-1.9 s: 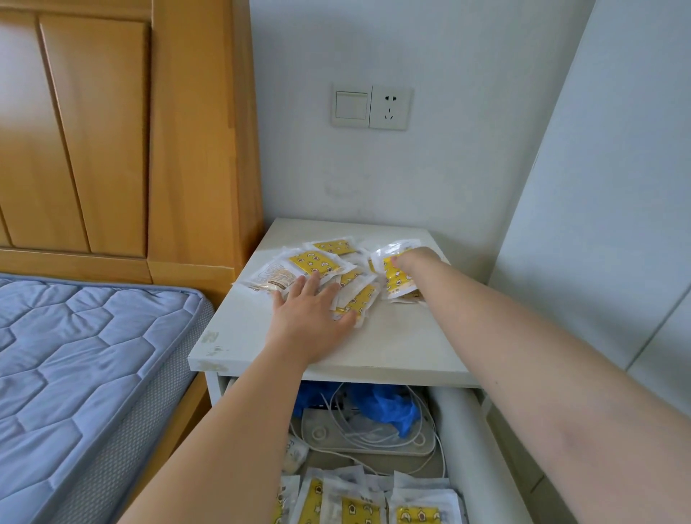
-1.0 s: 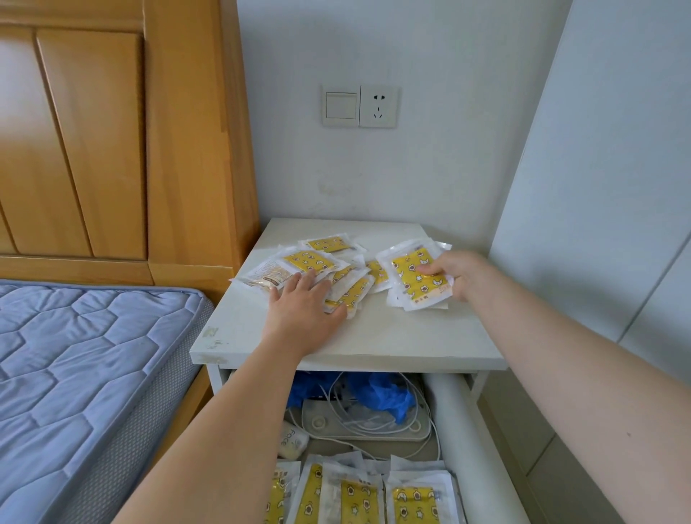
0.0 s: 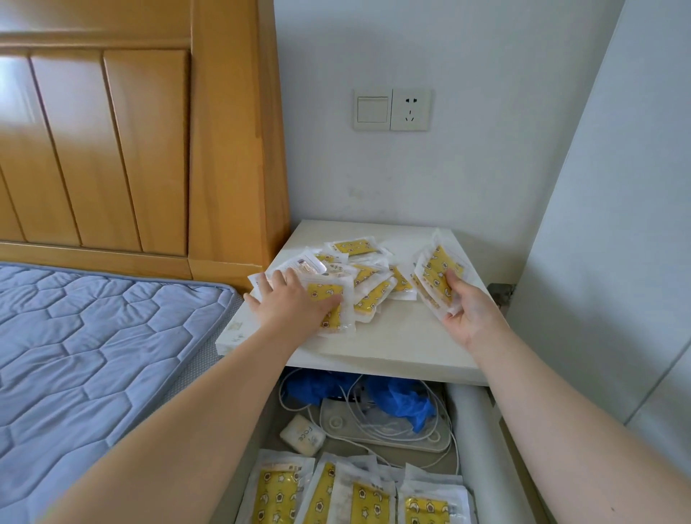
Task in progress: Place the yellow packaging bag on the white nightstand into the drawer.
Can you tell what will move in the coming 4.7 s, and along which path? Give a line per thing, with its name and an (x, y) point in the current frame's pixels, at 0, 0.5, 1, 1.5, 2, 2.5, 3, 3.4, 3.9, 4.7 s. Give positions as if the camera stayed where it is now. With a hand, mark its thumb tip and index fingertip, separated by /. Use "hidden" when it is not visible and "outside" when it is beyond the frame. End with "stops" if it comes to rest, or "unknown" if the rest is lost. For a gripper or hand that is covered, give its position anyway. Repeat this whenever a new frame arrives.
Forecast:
bunch of yellow mask packets: (438, 276) (438, 275) (433, 276) (424, 281) (426, 282) (372, 432) (290, 482) (270, 502) (270, 502) hidden
bunch of yellow mask packets: (324, 301) (320, 298) (290, 289) (285, 284) (314, 296) (294, 423) (287, 410) (293, 428) (326, 454) (279, 492)
left hand: (339, 291)/(288, 268) (335, 292)/(304, 268) (304, 276)/(272, 278) (296, 275)/(277, 264) (323, 269)/(293, 263) (312, 408)/(309, 364) (291, 389)/(292, 364) (302, 396)/(300, 359) (337, 452)/(324, 401) (261, 519)/(274, 460)
right hand: (440, 269)/(433, 267) (439, 269)/(430, 264) (436, 271)/(429, 266) (424, 274)/(429, 274) (430, 275)/(448, 273) (375, 426)/(384, 405) (294, 469)/(301, 469) (353, 410)/(350, 416) (355, 424)/(350, 426) outside

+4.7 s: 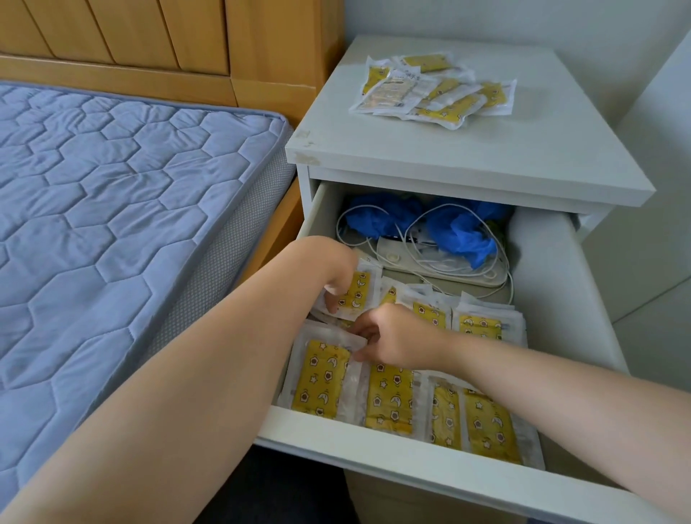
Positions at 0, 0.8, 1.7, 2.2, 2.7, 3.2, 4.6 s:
bunch of yellow mask packets: (352, 290) (341, 312) (337, 319) (337, 320) (339, 308) stops
left hand: (336, 309)/(342, 272) (345, 317)/(370, 266) (349, 324)/(373, 271) (353, 323)/(371, 272) (395, 234)/(400, 220) (412, 125)/(406, 83) (423, 104)/(408, 79)
right hand: (350, 355)/(346, 333) (382, 315)/(392, 270) (394, 330)/(399, 277) (378, 318)/(386, 268) (424, 239)/(423, 209) (492, 119)/(510, 92) (428, 42)/(426, 74)

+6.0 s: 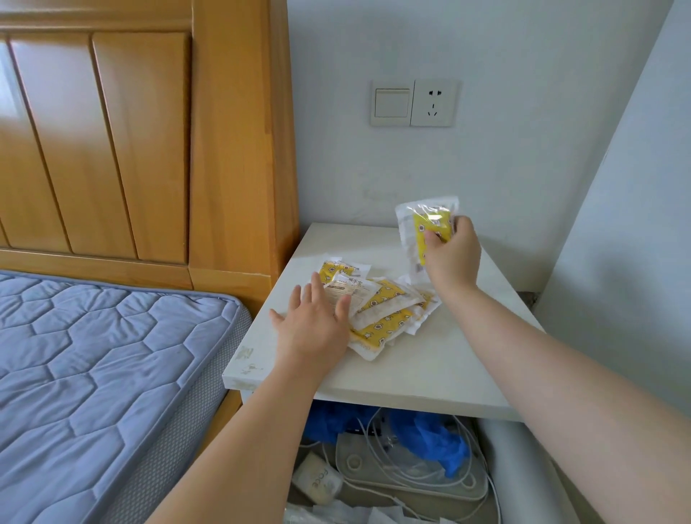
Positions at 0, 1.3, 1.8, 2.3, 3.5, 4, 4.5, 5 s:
bunch of yellow mask packets: (429, 232) (449, 286) (405, 309) (409, 319) (430, 333) outside outside outside
bunch of mask packets with printed label: (343, 290) (335, 295) (312, 273) (324, 280) (333, 332) (320, 481) (320, 487) outside
left hand: (341, 292)/(315, 268) (319, 304)/(313, 300) (310, 289)/(304, 270) (316, 288)/(312, 269) (323, 337)/(317, 324) (310, 474)/(305, 460) (313, 478)/(311, 455) outside
right hand: (432, 229)/(439, 226) (455, 278)/(462, 283) (396, 296)/(404, 301) (398, 324)/(396, 306) (424, 314)/(431, 318) (382, 522)/(385, 506) outside outside/(375, 511)

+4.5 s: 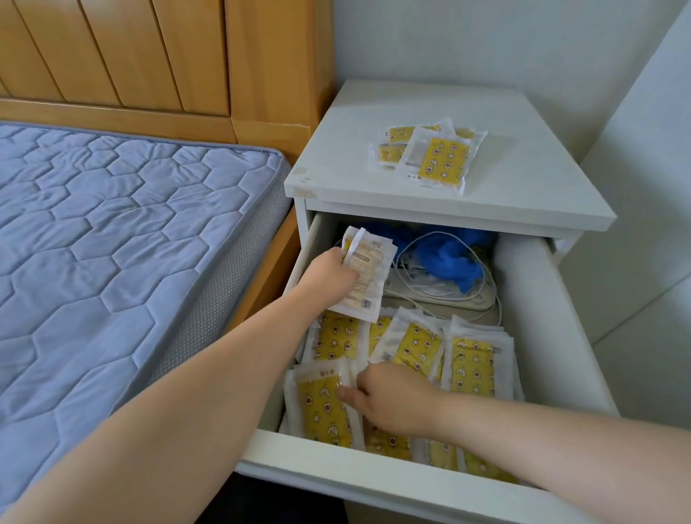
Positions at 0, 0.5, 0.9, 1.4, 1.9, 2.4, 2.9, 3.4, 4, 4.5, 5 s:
bunch of yellow mask packets: (326, 406) (361, 407) (359, 409) (329, 401) (330, 408) (338, 391) stops
bunch of mask packets with printed label: (364, 272) (394, 319) (441, 377) (491, 443) (499, 435) stops
bunch of yellow mask packets: (411, 133) (411, 133) (411, 133) (411, 133) (411, 133) (411, 133) (411, 133) (411, 133) (411, 133) (436, 93) (456, 118)
bunch of yellow mask packets: (442, 160) (442, 160) (442, 160) (442, 160) (442, 160) (442, 160) (441, 162) (436, 164) (424, 175) (428, 172) (408, 157)
left hand: (358, 269)/(355, 258) (397, 314)/(404, 306) (357, 399)/(370, 360) (351, 393)/(371, 360) (360, 395)/(372, 366) (390, 341)/(396, 324) (399, 152)/(396, 131) (416, 156)/(389, 132) (420, 157)/(401, 139) (421, 156)/(404, 126) (389, 138)/(380, 138)
right hand: (333, 384)/(374, 408) (404, 300)/(406, 287) (445, 344)/(461, 341) (447, 416)/(439, 386) (460, 425)/(457, 421) (418, 336)/(413, 337) (460, 154)/(464, 135) (444, 149)/(464, 126) (463, 125)/(460, 125) (464, 79)/(475, 85) (478, 102)/(478, 108)

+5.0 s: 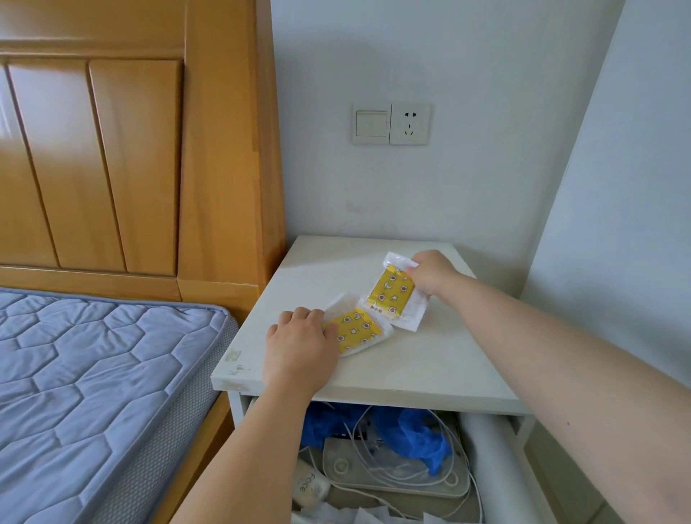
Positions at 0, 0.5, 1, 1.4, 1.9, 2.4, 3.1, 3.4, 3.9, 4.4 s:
bunch of yellow mask packets: (394, 291) (381, 311) (416, 325) (432, 327) (457, 333) (427, 485) outside outside outside outside
bunch of yellow mask packets: (352, 328) (353, 331) (350, 328) (359, 335) (366, 345) (341, 458) (328, 483) (338, 490) outside outside
left hand: (329, 315)/(323, 309) (328, 315)/(322, 312) (329, 315)/(322, 309) (342, 325)/(326, 300) (358, 339)/(335, 325) (346, 449)/(339, 435) (300, 453)/(292, 441) (311, 456)/(308, 451) outside/(378, 522) outside
right hand: (413, 271)/(413, 278) (398, 322)/(359, 298) (394, 350)/(419, 328) (417, 318)/(428, 324) (437, 321)/(443, 318) (411, 436)/(417, 426) outside (403, 492)/(414, 503) (390, 469)/(418, 506) (436, 493)/(433, 488)

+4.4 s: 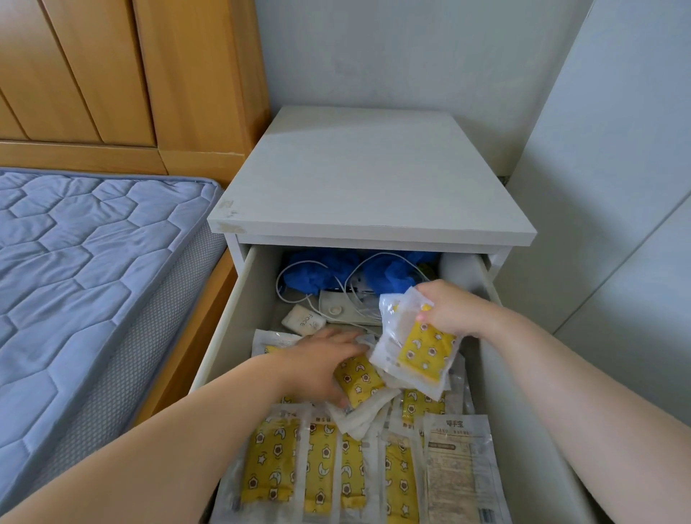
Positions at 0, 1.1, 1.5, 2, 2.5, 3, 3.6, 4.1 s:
bunch of yellow mask packets: (360, 381) (360, 382) (365, 386) (363, 388) (363, 379) (360, 383) (371, 418) (381, 467)
bunch of yellow mask packets: (422, 345) (439, 400) (442, 406) (432, 414) (417, 414) (414, 421) (422, 433) (429, 282)
white nightstand drawer: (356, 389) (356, 389) (356, 389) (356, 389) (356, 389) (356, 389) (356, 389) (368, 457)
left hand: (350, 400)/(374, 340) (355, 368)/(341, 359) (376, 399)/(384, 345) (372, 409)/(374, 334) (373, 405)/(372, 335) (369, 403)/(374, 336) (389, 415)/(388, 381) outside/(388, 519)
right hand: (414, 314)/(411, 311) (417, 375)/(426, 355) (432, 405)/(407, 335) (421, 399)/(405, 326) (403, 397)/(417, 346) (423, 408)/(422, 364) (424, 385)/(422, 356) outside

